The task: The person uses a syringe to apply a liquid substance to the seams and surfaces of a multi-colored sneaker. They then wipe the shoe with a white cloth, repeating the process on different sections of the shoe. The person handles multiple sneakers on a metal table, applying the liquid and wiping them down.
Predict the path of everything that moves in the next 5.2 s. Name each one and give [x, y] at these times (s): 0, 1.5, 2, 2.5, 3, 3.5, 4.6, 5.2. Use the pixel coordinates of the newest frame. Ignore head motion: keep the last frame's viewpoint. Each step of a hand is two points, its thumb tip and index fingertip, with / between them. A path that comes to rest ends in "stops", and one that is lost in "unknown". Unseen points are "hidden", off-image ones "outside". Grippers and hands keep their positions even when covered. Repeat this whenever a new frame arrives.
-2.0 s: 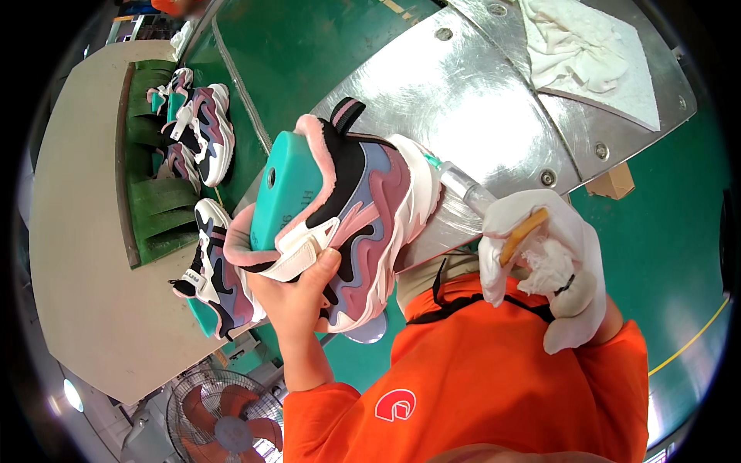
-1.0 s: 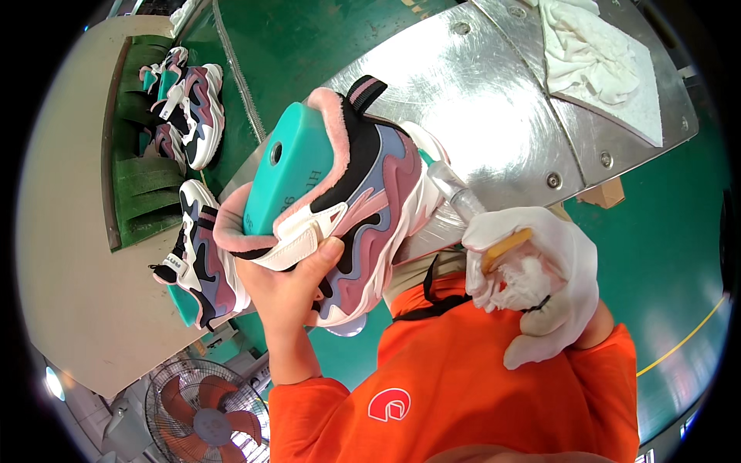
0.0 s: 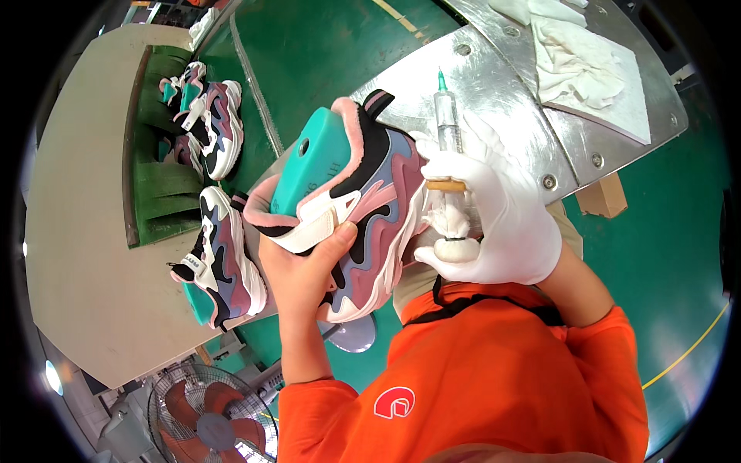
glue syringe with green tip and padded plunger: [449, 139] [610, 73] [579, 54] outside outside [599, 95] [589, 90] [612, 110]
pink, black and white sneaker on teal last: [347, 208] [336, 175] [326, 142] [332, 186] [339, 168] [266, 57] [256, 83] [256, 83]
pink, black and white sneaker on teal last: hidden outside outside outside outside outside [279, 33] [259, 357]
left hand: [349, 228]/[304, 187] [303, 201]/[246, 180] [290, 152]/[250, 134] [301, 233]/[241, 175] [290, 193]/[252, 145] [243, 40]/[231, 48] [272, 98]/[280, 99] [379, 229]/[321, 128]
right hand: [433, 242]/[432, 165] [529, 192]/[612, 77] [530, 137]/[562, 61] [407, 174]/[379, 20] [528, 30]/outside [552, 148]/[585, 97] [539, 140]/[575, 90] [576, 191]/[591, 121]

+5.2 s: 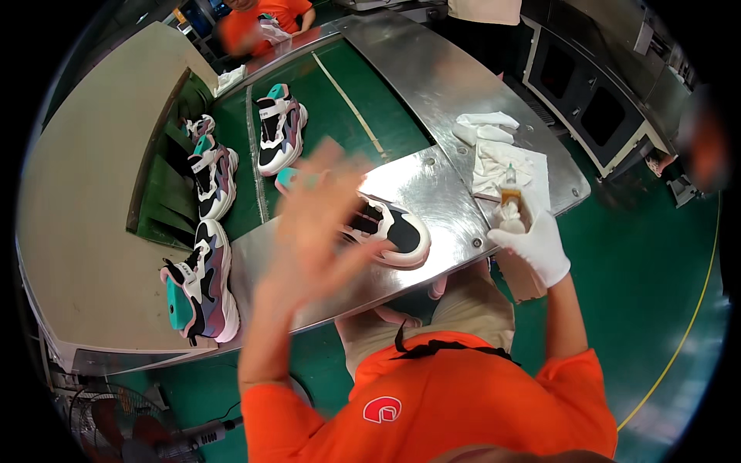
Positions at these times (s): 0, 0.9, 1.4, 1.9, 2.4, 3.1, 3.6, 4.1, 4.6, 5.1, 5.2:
glue syringe with green tip and padded plunger: [511, 185] [352, 229] [355, 237] [375, 235] [401, 228] [439, 224] [460, 227] [480, 235] [492, 231] [497, 237] [498, 237]
pink, black and white sneaker on teal last: [368, 225] [331, 274] [339, 276] [345, 274] [346, 272] [344, 268] [349, 259] [366, 245] [399, 228] [416, 224] [416, 225]
left hand: [376, 245]/[376, 172] [348, 308]/[350, 295] [350, 317]/[351, 298] [348, 333]/[349, 298] [346, 327]/[348, 300] [341, 308]/[340, 295] [338, 305]/[335, 293] [332, 304]/[326, 288] [367, 297]/[336, 285] [378, 302]/[338, 282] [378, 304]/[338, 283]
right hand: [490, 234]/[499, 195] [421, 180]/[369, 230] [436, 201]/[371, 231] [454, 221]/[379, 246] [499, 208]/[408, 214] [539, 207]/[447, 203] [560, 214]/[473, 204] [576, 228]/[499, 213] [575, 243]/[507, 224] [569, 262]/[505, 241] [571, 267]/[507, 243]

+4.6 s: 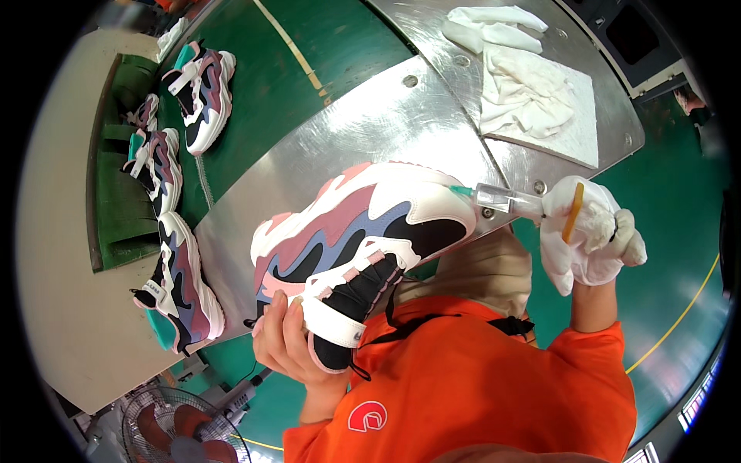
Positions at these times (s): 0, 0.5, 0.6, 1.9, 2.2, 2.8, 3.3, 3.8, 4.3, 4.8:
glue syringe with green tip and padded plunger: [523, 204] [529, 210] [531, 212] [505, 229] [493, 210] [484, 196] [492, 189] [561, 151] [530, 133] [554, 130]
pink, black and white sneaker on teal last: [353, 249] [360, 241] [360, 241] [353, 219] [356, 192] [333, 168] [327, 166] [365, 223] [365, 223] [372, 213]
left hand: [339, 307]/[295, 300] [355, 310]/[295, 301] [356, 312]/[296, 301] [331, 276]/[276, 247] [333, 252]/[272, 203] [303, 202]/[279, 157] [292, 197]/[270, 154] [341, 296]/[292, 273] [334, 297]/[302, 260] [336, 282]/[296, 233]
right hand: [640, 255]/[548, 196] [623, 270]/[541, 217] [624, 279]/[543, 223] [501, 361]/[502, 248] [491, 340]/[493, 232] [479, 334]/[488, 272] [501, 324]/[493, 211] [503, 264]/[550, 172] [480, 242]/[518, 155] [517, 234]/[544, 149]

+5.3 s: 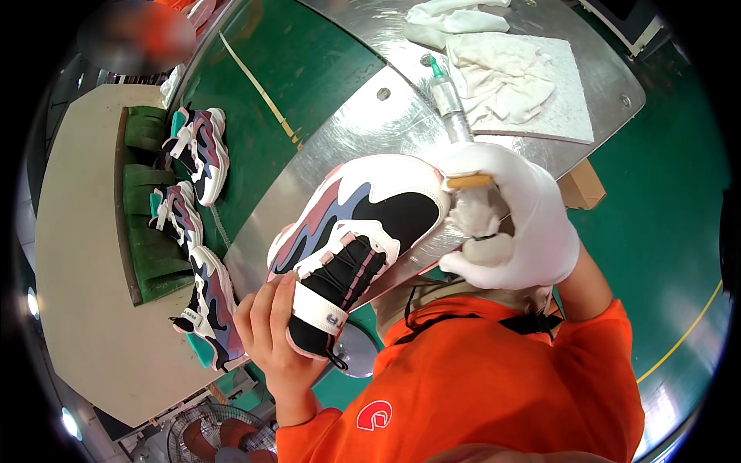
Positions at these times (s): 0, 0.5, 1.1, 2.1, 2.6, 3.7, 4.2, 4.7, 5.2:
glue syringe with green tip and padded plunger: [456, 123] [528, 171] [502, 181] [530, 65] [525, 138] [455, 186] [337, 181] [347, 141] [304, 161]
pink, black and white sneaker on teal last: [352, 241] [355, 237] [357, 235] [357, 239] [336, 202] [280, 309] [257, 313] [247, 303] [250, 273]
left hand: [332, 310]/[289, 275] [335, 303]/[286, 267] [339, 303]/[288, 265] [342, 309]/[300, 276] [274, 289]/[276, 198] [215, 287]/[185, 203] [196, 283]/[180, 193] [189, 275]/[176, 192] [180, 252]/[178, 201]
right hand: [454, 254]/[445, 169] [601, 250]/[533, 170] [596, 267]/[509, 185] [481, 178]/[520, 81] [509, 254]/[520, 159] [541, 302]/[479, 184] [628, 292]/[432, 107] [662, 197]/[466, 40] [443, 138]/[351, 99]

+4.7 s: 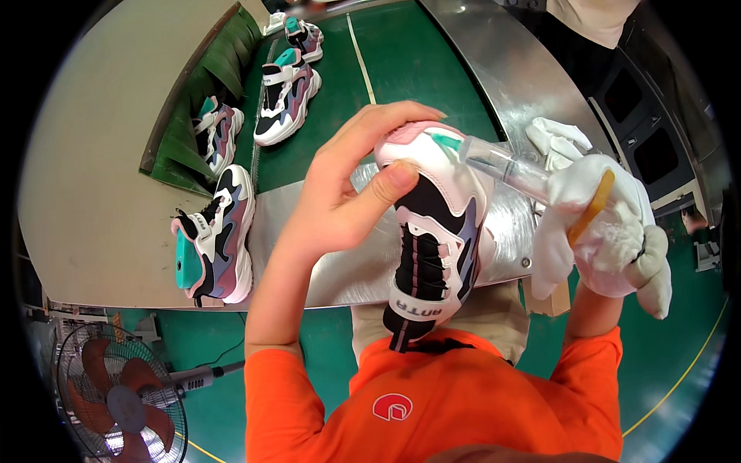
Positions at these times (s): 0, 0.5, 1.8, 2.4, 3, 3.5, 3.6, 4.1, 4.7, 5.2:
glue syringe with green tip and padded plunger: [527, 178] [462, 167] [485, 223] [506, 249] [506, 252] [497, 243] [497, 238] [493, 228] stops
pink, black and white sneaker on teal last: [435, 226] [393, 212] [387, 237] [385, 233] [371, 242] [351, 238] [346, 232] [358, 215] [342, 244] [355, 241]
left hand: [419, 172]/[421, 112] [333, 150]/[342, 112] [311, 157]/[319, 136] [308, 158]/[316, 142] [294, 164]/[309, 160] [296, 198]/[288, 182] [296, 195]/[284, 175] [307, 175]/[288, 157] [295, 287]/[300, 277] [315, 289]/[316, 279]
right hand: [641, 247]/[602, 177] [574, 204]/[522, 157] [599, 254]/[550, 219] [603, 281]/[559, 236] [595, 291]/[552, 242] [573, 297]/[521, 243] [570, 298]/[517, 241] [564, 303]/[505, 242] [529, 324]/[494, 241] [521, 324]/[492, 237]

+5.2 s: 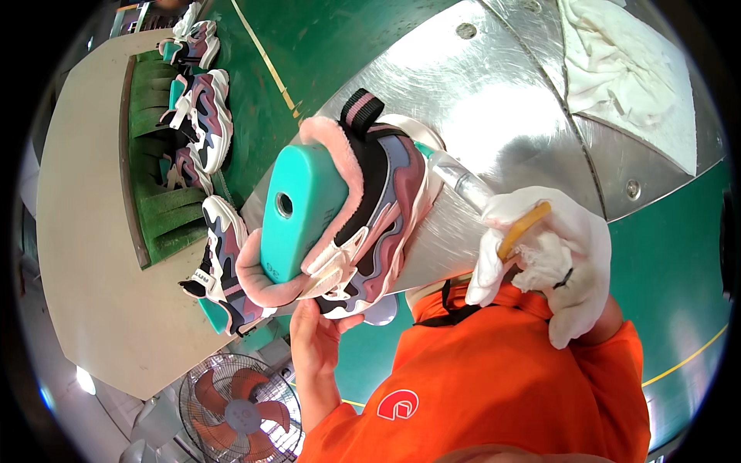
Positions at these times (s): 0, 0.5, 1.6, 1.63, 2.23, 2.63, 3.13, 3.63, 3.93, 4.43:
glue syringe with green tip and padded plunger: [475, 192] [471, 197] [477, 239] [482, 240] [417, 55] [374, 25] [354, 426] [287, 124] [287, 5] outside
pink, black and white sneaker on teal last: [345, 214] [357, 215] [391, 218] [387, 215] [332, 208] [335, 205] [275, 183] [244, 200] [278, 247] [280, 232]
left hand: [312, 298]/[322, 273] [329, 314]/[353, 294] [378, 334]/[409, 303] [373, 333]/[405, 302] [312, 234]/[263, 161] [308, 228]/[264, 147] [227, 198]/[220, 164] [253, 258]/[223, 208] [249, 293]/[220, 240] [267, 267]/[232, 227]
right hand: [539, 365]/[482, 210] [533, 379]/[478, 211] [512, 371]/[493, 252] [516, 371]/[497, 253] [446, 194]/[416, 92] [417, 135]/[376, 52] [440, 421]/[342, 453] [303, 423]/[242, 426] [278, 237]/[296, 46] [235, 121]/[213, 21]

